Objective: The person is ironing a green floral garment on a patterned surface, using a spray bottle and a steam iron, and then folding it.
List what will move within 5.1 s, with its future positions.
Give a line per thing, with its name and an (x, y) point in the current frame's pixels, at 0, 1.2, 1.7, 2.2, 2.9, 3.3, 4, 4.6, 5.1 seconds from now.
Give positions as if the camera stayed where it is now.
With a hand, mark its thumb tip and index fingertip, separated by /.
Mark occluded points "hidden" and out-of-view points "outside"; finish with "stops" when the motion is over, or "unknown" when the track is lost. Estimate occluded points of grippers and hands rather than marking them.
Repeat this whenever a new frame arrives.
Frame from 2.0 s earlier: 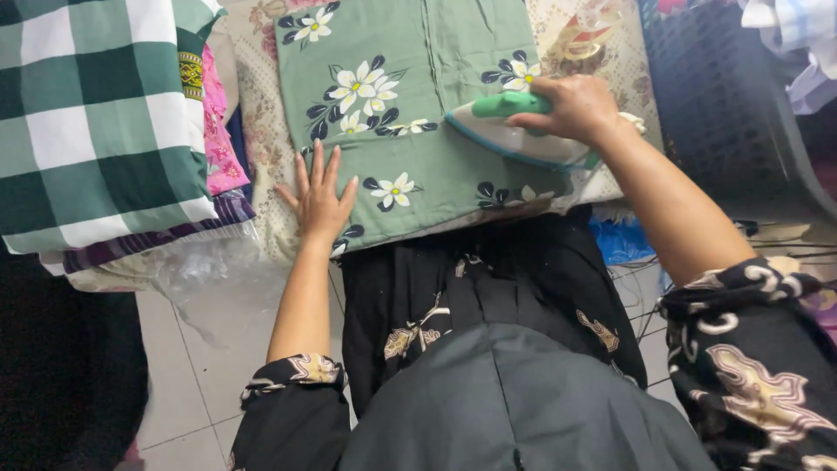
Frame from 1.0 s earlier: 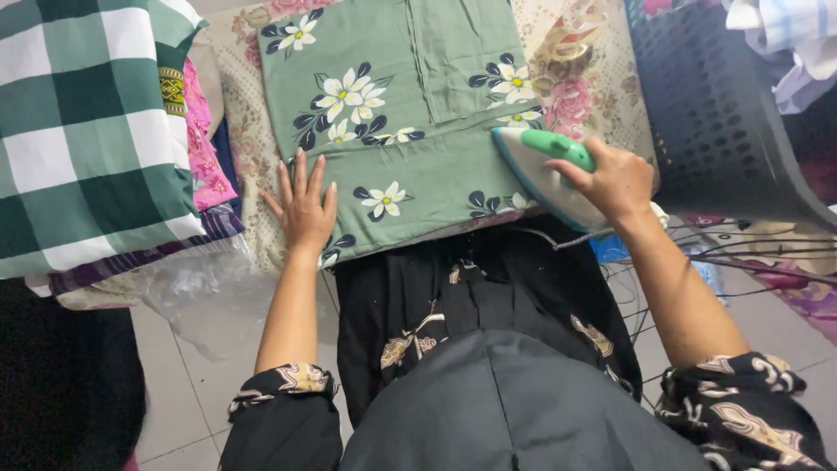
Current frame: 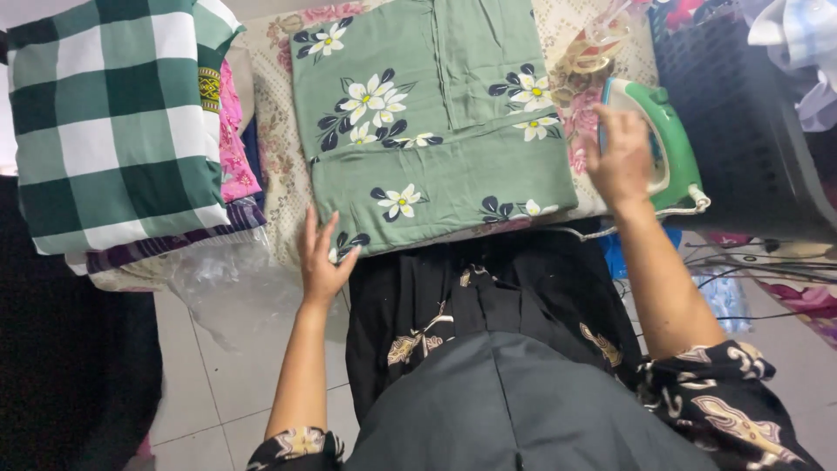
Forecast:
green floral garment: (432, 124) (432, 124) (432, 124) (433, 140) (433, 189) (436, 198) stops
clear spray bottle with pink and white nozzle: (598, 39) (598, 39) (598, 39) (598, 39) (598, 39) (598, 39) (593, 43) (452, 247) (557, 247)
left hand: (359, 247)/(338, 215) (354, 107)/(340, 77) (323, 63)/(297, 31) (315, 68)/(309, 48) (336, 215)/(346, 205) (368, 181)/(377, 160) (367, 170)/(347, 140) (397, 189)/(391, 149) (495, 200)/(485, 161)
right hand: (583, 140)/(594, 107) (473, 89)/(481, 51) (484, 26)/outside (495, 38)/(497, 10) (563, 176)/(538, 166) (507, 138)/(501, 116) (600, 4)/outside (402, 213)/(398, 177) (514, 188)/(541, 182)

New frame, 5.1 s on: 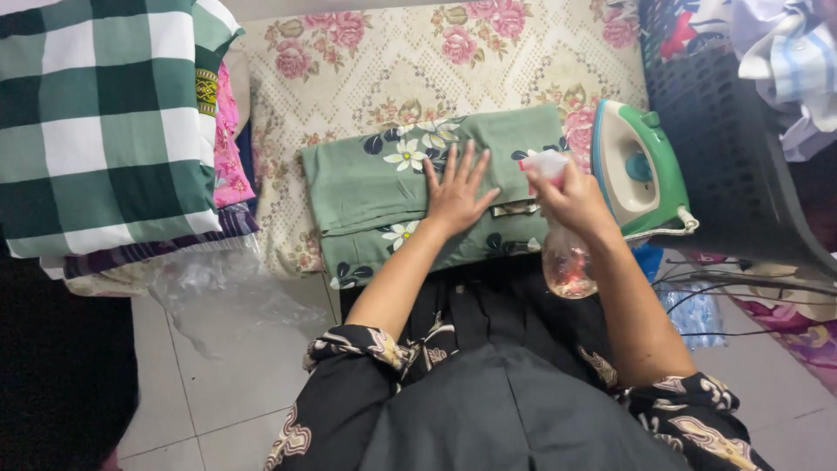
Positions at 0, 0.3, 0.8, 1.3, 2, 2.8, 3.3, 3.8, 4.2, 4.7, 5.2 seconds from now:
green and white steam iron: (640, 169) (640, 169) (640, 169) (646, 161) (536, 132) (430, 145) (363, 170) (366, 160) (418, 140) (424, 149) (377, 183)
clear spray bottle with pink and white nozzle: (562, 235) (609, 75) (596, 54) stops
left hand: (497, 192)/(487, 153) (521, 219)/(526, 177) (384, 193)/(361, 163) (514, 223)/(517, 179) (411, 188)/(392, 156) (293, 152)/(294, 155) (264, 158)/(271, 142) (265, 162)/(273, 145) (311, 166)/(311, 148) (310, 172)/(311, 147) (285, 161)/(290, 143)
right hand: (520, 177)/(546, 173) (609, 43)/outside (604, 76)/(650, 22) (642, 140)/(677, 136) (525, 120)/(545, 90) (419, 157)/(422, 125) (356, 188)/(356, 156) (351, 167)/(365, 141) (398, 147)/(411, 118) (404, 158)/(412, 129) (362, 200)/(365, 168)

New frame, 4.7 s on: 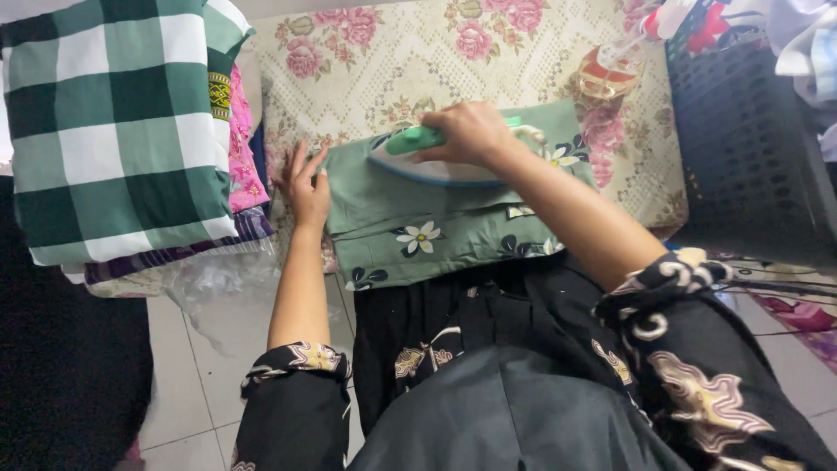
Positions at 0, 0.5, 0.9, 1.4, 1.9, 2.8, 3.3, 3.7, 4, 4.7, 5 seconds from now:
green and white steam iron: (442, 154) (394, 188) (492, 134) (536, 178) (603, 169) (665, 169) stops
green floral garment: (455, 199) (455, 199) (455, 199) (455, 199) (455, 199) (470, 188) (460, 162) stops
clear spray bottle with pink and white nozzle: (617, 60) (617, 60) (617, 60) (617, 60) (617, 60) (617, 60) (617, 60) (630, 53) (598, 110) (519, 254) (458, 243)
left hand: (324, 172)/(326, 147) (300, 161)/(305, 143) (342, 167)/(328, 143) (402, 156)/(395, 116) (427, 169)/(417, 138) (337, 155)/(339, 138) (413, 153)/(403, 119) (381, 173)/(365, 142) (378, 174)/(362, 144) stops
right hand: (420, 160)/(428, 131) (376, 203)/(380, 170) (471, 142)/(481, 110) (515, 180)/(525, 150) (588, 152)/(614, 137) (570, 117)/(571, 103) (551, 128)/(571, 101) (651, 20)/outside unknown

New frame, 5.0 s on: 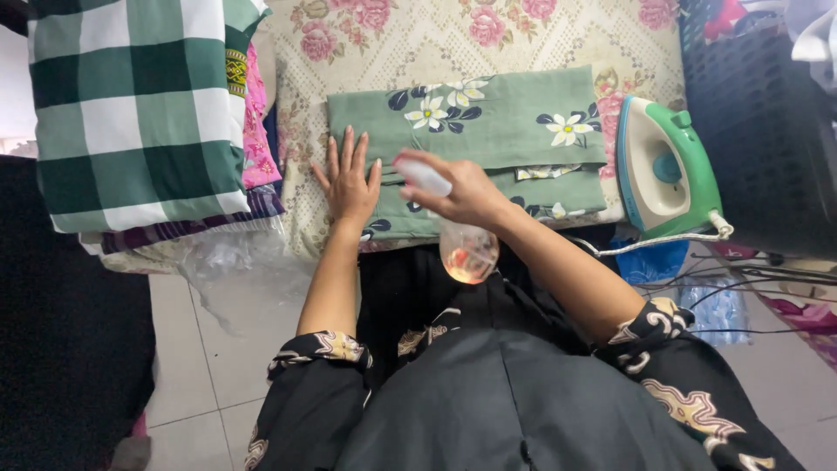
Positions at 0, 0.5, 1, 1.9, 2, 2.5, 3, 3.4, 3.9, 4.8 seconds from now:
green and white steam iron: (667, 167) (667, 167) (667, 167) (667, 167) (666, 163) (658, 174) (604, 126) (598, 134) (624, 195) (529, 143)
clear spray bottle with pink and white nozzle: (460, 229) (549, 237) (613, 240) (633, 45) stops
right hand: (409, 194)/(405, 151) (512, 191)/(520, 159) (590, 164)/(614, 146) (663, 121)/(694, 82) (662, 143)/(696, 101) (655, 154)/(675, 124) (604, 104)/(613, 80) (600, 101)/(612, 81) (636, 163)/(638, 148) (517, 122)/(531, 97)

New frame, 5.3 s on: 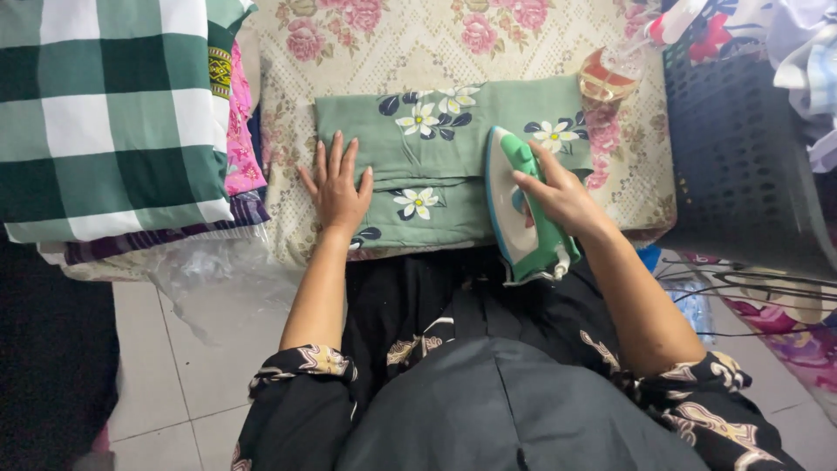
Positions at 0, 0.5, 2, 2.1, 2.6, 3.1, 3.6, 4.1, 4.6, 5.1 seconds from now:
green and white steam iron: (526, 205) (467, 164) (415, 156) (417, 174) (391, 173) (364, 176) (364, 173) (435, 146) (441, 160) (489, 148)
left hand: (367, 169)/(355, 142) (369, 171)/(355, 142) (365, 171)/(353, 143) (364, 172)/(352, 143) (313, 167)/(300, 144) (306, 166)/(297, 142) (315, 166)/(311, 139) (335, 166)/(325, 143) (341, 167)/(334, 144) (340, 166)/(336, 145)
right hand: (511, 172)/(520, 141) (456, 123)/(467, 98) (404, 129)/(419, 106) (406, 155)/(418, 128) (376, 144)/(390, 119) (342, 157)/(357, 128) (344, 157)/(363, 126) (425, 122)/(449, 92) (432, 136)/(452, 105) (478, 112)/(500, 89)

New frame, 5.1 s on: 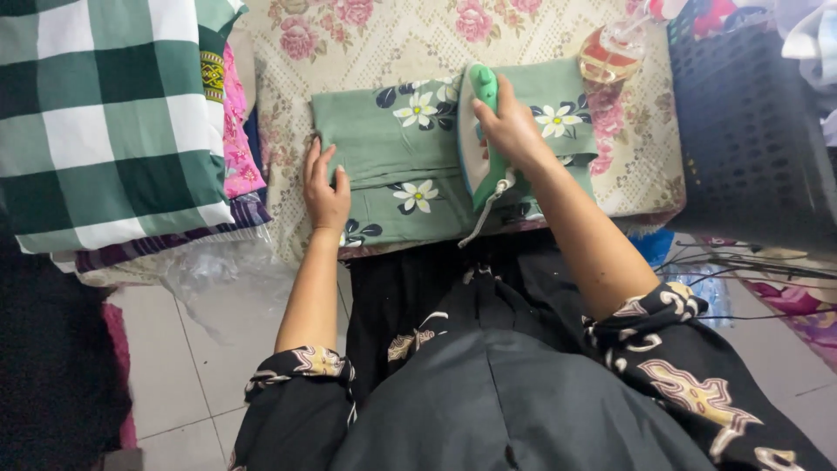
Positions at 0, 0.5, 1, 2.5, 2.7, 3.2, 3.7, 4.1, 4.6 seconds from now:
green and white steam iron: (488, 140) (487, 151) (545, 130) (599, 170) (595, 195) (479, 217) (424, 218) (452, 224) (662, 177)
left hand: (339, 164)/(334, 143) (340, 166)/(335, 144) (340, 168)/(334, 146) (340, 171)/(336, 149) (339, 171)/(335, 149) (330, 164)/(331, 145) (318, 161)/(322, 143) (327, 163)/(321, 142) (348, 161)/(335, 155)
right hand: (475, 103)/(496, 78) (473, 129)/(493, 100) (545, 93)/(558, 73) (603, 158)/(614, 124) (599, 204)/(591, 164) (461, 236)/(454, 203) (401, 236)/(392, 203) (426, 240)/(417, 206) (674, 166)/(696, 134)

